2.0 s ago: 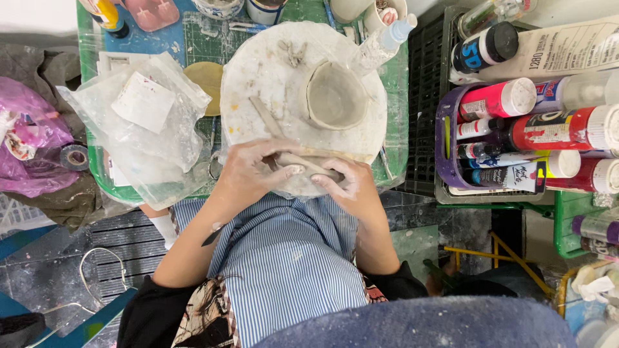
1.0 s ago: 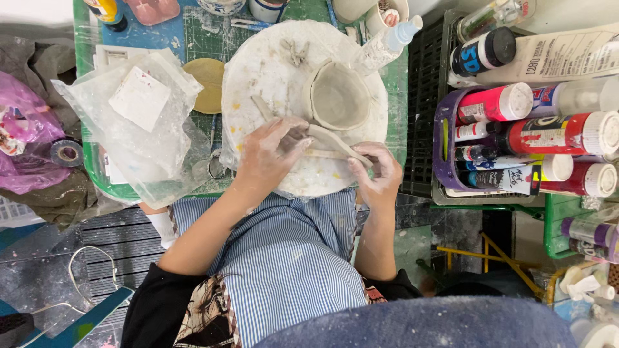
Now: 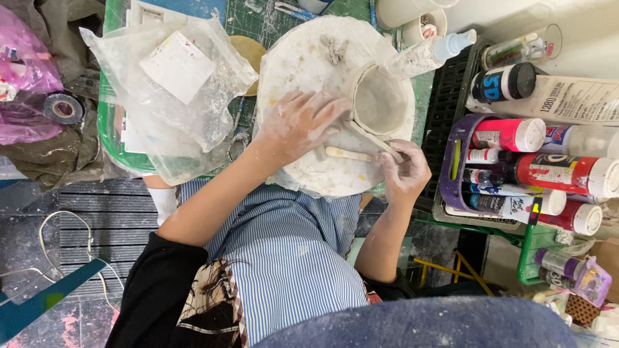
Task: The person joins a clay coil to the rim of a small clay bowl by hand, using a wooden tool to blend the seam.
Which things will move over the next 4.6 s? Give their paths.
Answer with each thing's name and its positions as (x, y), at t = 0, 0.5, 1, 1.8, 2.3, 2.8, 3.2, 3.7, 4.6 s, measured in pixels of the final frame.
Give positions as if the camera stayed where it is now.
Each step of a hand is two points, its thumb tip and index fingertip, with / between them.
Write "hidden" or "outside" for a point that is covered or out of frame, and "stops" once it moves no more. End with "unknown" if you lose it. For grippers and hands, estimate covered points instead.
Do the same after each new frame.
grey clay coil: (373, 140) (380, 144) (380, 137) (373, 134) (359, 125) (351, 126) (348, 122) (357, 124) (367, 117)
small clay bowl: (378, 101) (378, 101) (377, 101) (370, 104) (365, 96) (360, 97) (360, 95) (362, 94) (359, 90)
round white turntable: (335, 104) (335, 104) (335, 104) (332, 119) (330, 114) (331, 119) (331, 119) (331, 119) (326, 110)
left hand: (332, 133)/(343, 103) (335, 126)/(359, 120) (331, 135)/(354, 122) (321, 127)/(349, 112) (325, 118)/(343, 106) (334, 126)/(342, 112) (333, 130)/(343, 112) (356, 135)/(357, 117) (353, 128)/(348, 116)
right hand: (383, 153)/(395, 145) (388, 151)/(398, 146) (389, 140)/(402, 128) (395, 128)/(402, 110) (357, 136)/(366, 116) (350, 138)/(358, 117) (346, 129)/(357, 114) (364, 129)/(368, 116) (385, 109)/(394, 99)

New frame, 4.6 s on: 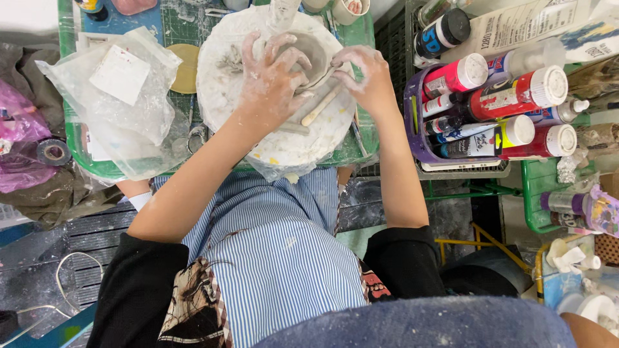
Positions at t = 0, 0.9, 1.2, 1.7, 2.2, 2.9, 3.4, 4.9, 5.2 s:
grey clay coil: (317, 84) (315, 86) (311, 92) (319, 90) (321, 91) (319, 93) (317, 92) (293, 96) (292, 86)
left hand: (307, 97)/(299, 86) (312, 101)/(304, 85) (312, 109)/(303, 86) (305, 103)/(302, 93) (312, 106)/(307, 87) (309, 108)/(302, 93) (312, 104)/(306, 87) (266, 94)/(264, 42) (274, 96)/(272, 37)
right hand: (333, 74)/(338, 62) (331, 77)/(318, 59) (326, 94)/(325, 76) (331, 96)/(326, 72) (326, 106)/(323, 76) (336, 84)/(334, 71) (335, 77)/(330, 65) (297, 105)/(304, 90) (316, 100)/(316, 77)

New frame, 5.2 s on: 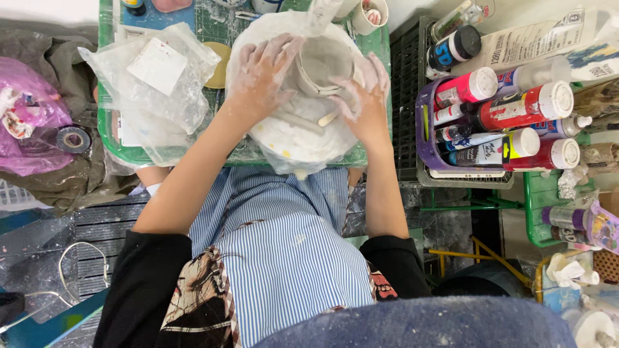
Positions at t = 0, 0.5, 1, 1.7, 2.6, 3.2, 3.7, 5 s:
grey clay coil: (311, 87) (316, 89) (319, 94) (310, 98) (315, 93) (322, 91) (322, 92) (328, 96)
small clay bowl: (324, 65) (320, 62) (313, 66) (313, 75) (318, 70) stops
left hand: (293, 95)/(298, 39) (300, 97)/(312, 44) (317, 102)/(311, 93) (295, 107)/(292, 90) (293, 99)/(310, 79) (307, 107)/(314, 79) (305, 112)/(316, 76) (316, 110)/(316, 96)
right hand: (333, 101)/(335, 80) (344, 92)/(369, 52) (332, 101)/(349, 64) (314, 109)/(318, 93) (327, 106)/(326, 79) (337, 102)/(336, 77) (339, 102)/(338, 76) (346, 99)/(344, 80)

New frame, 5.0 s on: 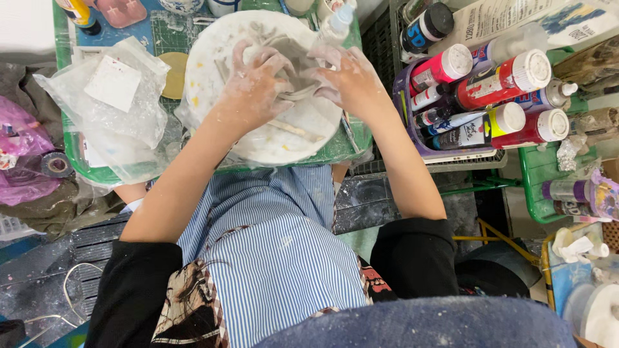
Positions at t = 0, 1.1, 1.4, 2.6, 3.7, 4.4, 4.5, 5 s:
left hand: (289, 110)/(287, 96) (303, 101)/(295, 82) (306, 101)/(296, 85) (298, 111)/(256, 21) (295, 115)/(258, 16) (284, 116)/(249, 23) (290, 110)/(256, 21) (277, 119)/(242, 44)
right hand: (319, 95)/(314, 76) (311, 92)/(311, 78) (314, 90)/(309, 72) (313, 98)/(323, 57) (323, 64)/(312, 50) (339, 85)/(326, 65) (331, 85)/(320, 66) (333, 96)/(327, 74)

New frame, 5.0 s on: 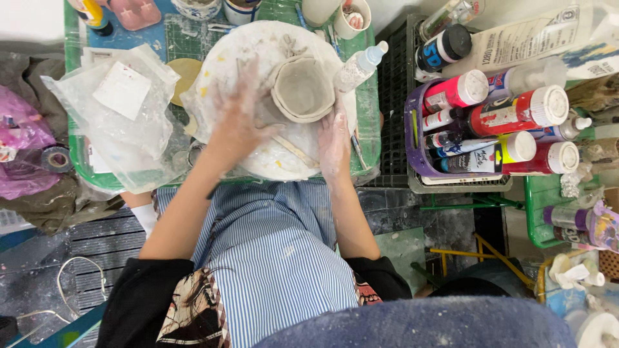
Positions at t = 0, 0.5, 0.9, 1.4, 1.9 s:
clear spray bottle with blue top: (358, 69) (358, 69) (373, 114) outside (291, 11)
left hand: (283, 132)/(252, 58) (292, 139)/(256, 66) (308, 139)/(308, 124) (309, 140)/(311, 129) (303, 141)/(305, 126)
right hand: (341, 112)/(336, 88) (347, 126)/(344, 110) (341, 127)/(361, 100) (301, 20)/outside (282, 32)/outside

